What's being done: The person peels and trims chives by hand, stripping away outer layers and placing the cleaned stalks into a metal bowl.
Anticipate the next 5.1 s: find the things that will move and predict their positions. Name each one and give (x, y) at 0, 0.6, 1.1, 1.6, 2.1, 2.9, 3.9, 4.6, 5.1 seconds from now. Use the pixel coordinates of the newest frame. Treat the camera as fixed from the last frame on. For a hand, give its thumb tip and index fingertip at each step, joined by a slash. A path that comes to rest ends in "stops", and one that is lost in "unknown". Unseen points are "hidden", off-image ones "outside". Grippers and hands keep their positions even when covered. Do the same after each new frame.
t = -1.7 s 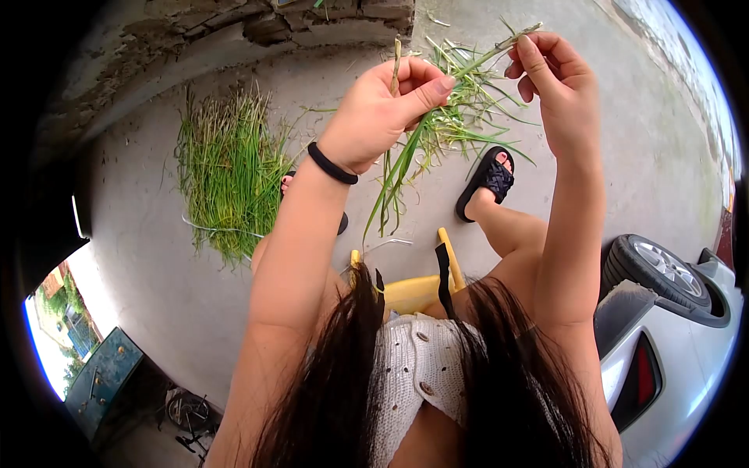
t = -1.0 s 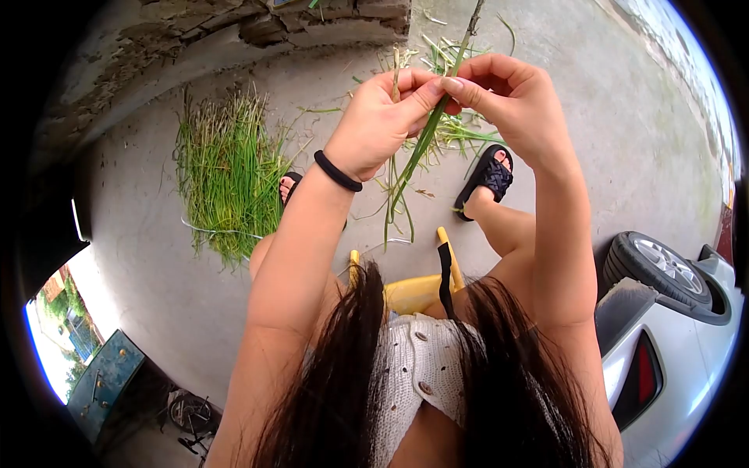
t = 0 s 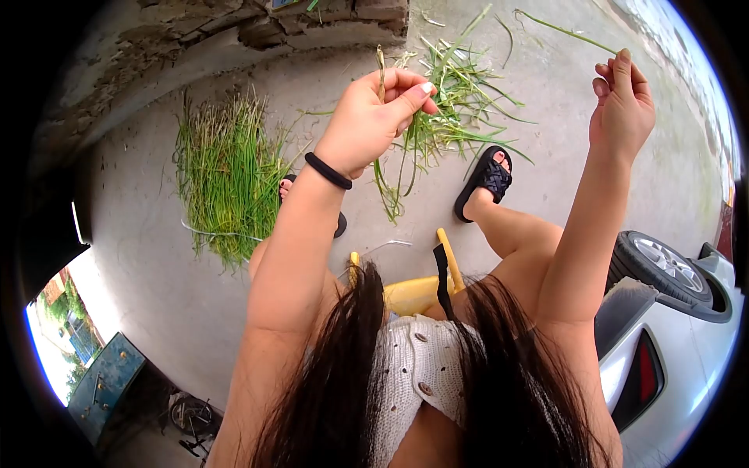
green chive stalk: (428, 94) (446, 89) (441, 99) (435, 104) (431, 127) (343, 137) (323, 152) (418, 129) (352, 142)
green chive stalk: (380, 129) (391, 139) (395, 151) (392, 153) (391, 161) (352, 180) (320, 167) (375, 147) (324, 163)
left hand: (427, 90)/(432, 87) (445, 93)/(449, 92) (442, 84)/(455, 94) (441, 89)/(451, 92) (449, 99)/(458, 103) (333, 46)/(346, 49) (285, 54)/(299, 57) (432, 95)/(436, 92) unknown
right hand: (616, 50)/(610, 55) (452, 72)/(455, 79) (460, 70)/(455, 73) (458, 78)/(450, 75) (486, 58)/(480, 60) (487, 73)/(499, 66) (478, 82)/(426, 98) (472, 81)/(457, 85) unknown

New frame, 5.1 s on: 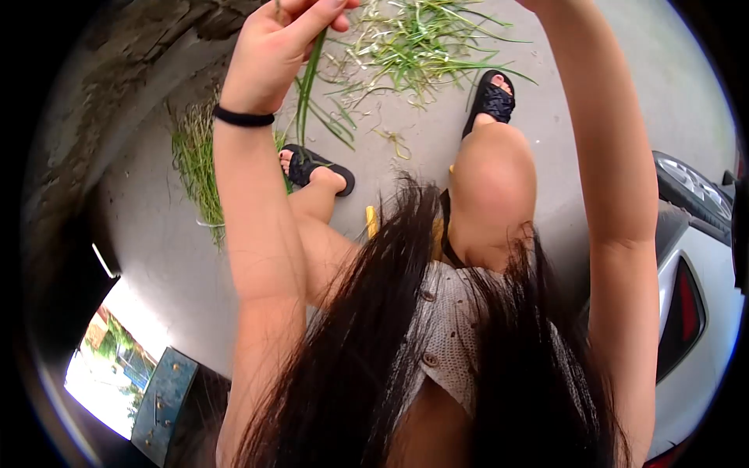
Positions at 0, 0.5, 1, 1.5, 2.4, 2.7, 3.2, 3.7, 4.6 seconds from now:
green chive stalk: (296, 83) (254, 117) (300, 26) (315, 18) (324, 25) (324, 30) (307, 37) (298, 23) (229, 11)
green chive stalk: (275, 113) (243, 143) (258, 42) (268, 39) (284, 43) (285, 42) (276, 72) (251, 96) (207, 80)

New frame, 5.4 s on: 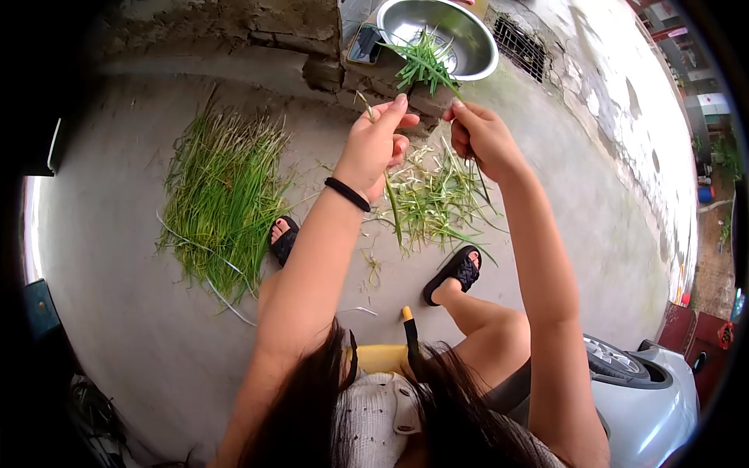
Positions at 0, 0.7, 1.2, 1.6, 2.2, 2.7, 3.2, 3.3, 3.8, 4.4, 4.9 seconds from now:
green chive stalk: (387, 181) (431, 204) (463, 202) (476, 193) (476, 195) (482, 191) (480, 189) (481, 192) (479, 183) (475, 184) (473, 190)
left hand: (405, 103)/(411, 111) (441, 133)/(456, 147) (477, 198)/(475, 194) unknown
right hand: (455, 99)/(446, 119) (432, 196)/(436, 188) (497, 179)/(489, 181) (507, 178)/(502, 177) (567, 174)/(562, 175) (495, 181)/(492, 183) (500, 183)/(489, 182) (503, 182)/(491, 181) (495, 181)/(486, 175) (491, 180)/(483, 178) (522, 172)/(514, 170)

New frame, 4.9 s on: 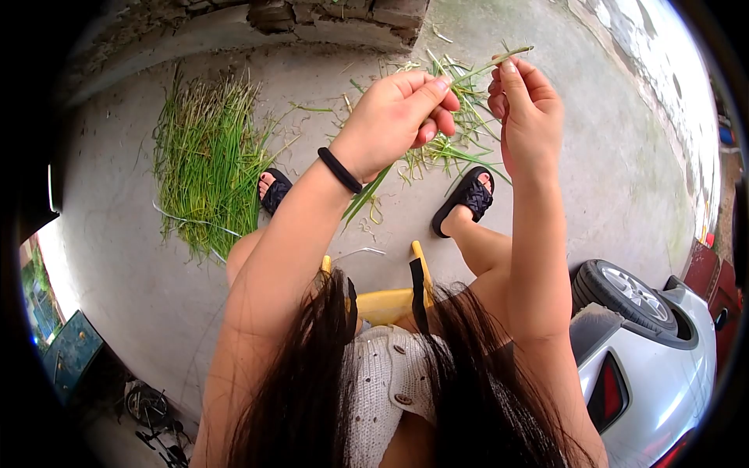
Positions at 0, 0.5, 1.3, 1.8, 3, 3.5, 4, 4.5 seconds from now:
left hand: (445, 84)/(454, 108) (446, 92)/(452, 111) (434, 97)/(429, 94) (437, 90)/(429, 87) (444, 105)/(437, 101) (449, 110)/(442, 105) (446, 104)/(436, 101) (447, 105)/(438, 100)
right hand: (507, 63)/(496, 63) (594, 74)/(584, 69) (501, 97)/(498, 92) (498, 79)/(496, 105) (497, 89)/(504, 81) (475, 98)/(478, 93) (562, 68)/(554, 66) (507, 89)/(509, 79)

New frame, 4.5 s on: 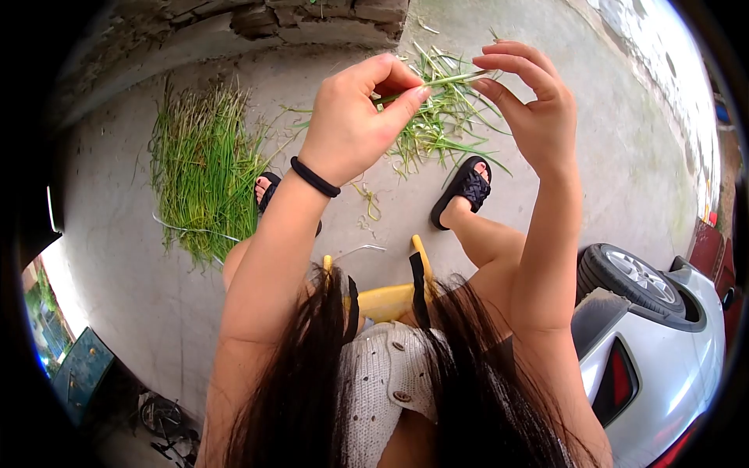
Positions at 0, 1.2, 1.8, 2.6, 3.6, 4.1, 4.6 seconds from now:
green chive stalk: (421, 87) (400, 74) (433, 89) (431, 89) (404, 127) (416, 119) (430, 108)
left hand: (425, 95)/(416, 90) (393, 77)/(388, 71) (431, 99)/(430, 91) (436, 86)/(440, 96) (430, 81)/(438, 106) (436, 86)/(450, 109) (443, 98)/(456, 96)
right hand: (487, 73)/(488, 63) (536, 53)/(544, 52) (485, 77)/(486, 69) (460, 67)/(460, 64) (475, 59)/(470, 56) (472, 55)/(461, 46) (533, 47)/(523, 66)

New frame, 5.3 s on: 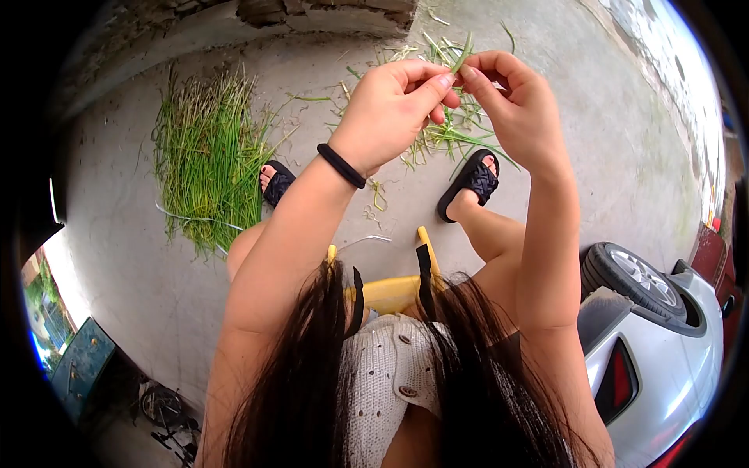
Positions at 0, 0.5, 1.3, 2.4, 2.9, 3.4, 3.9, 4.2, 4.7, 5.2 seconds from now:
green chive stalk: (445, 84) (446, 83) (379, 89) (306, 77) (304, 84) outside hidden hidden hidden hidden
bunch of untrimmed chives: hidden hidden hidden hidden hidden hidden hidden hidden (227, 124) (311, 85)
left hand: (451, 80)/(460, 81) (451, 84)/(454, 82) (356, 14)/(374, 10) (217, 25)/(232, 12) (259, 21)/(278, 10) outside (245, 137)/(240, 137) (244, 139)/(234, 129) (233, 131)/(219, 126) (295, 93)/(293, 73)
right hand: (469, 72)/(465, 67) (463, 75)/(464, 71) (499, 63)/(507, 65) (409, 140)/(388, 142) (519, 70)/(526, 54) (462, 102)/(478, 90) (394, 199)/(395, 193) (374, 190)/(378, 178) (358, 176)/(360, 161) (380, 175)/(373, 160)

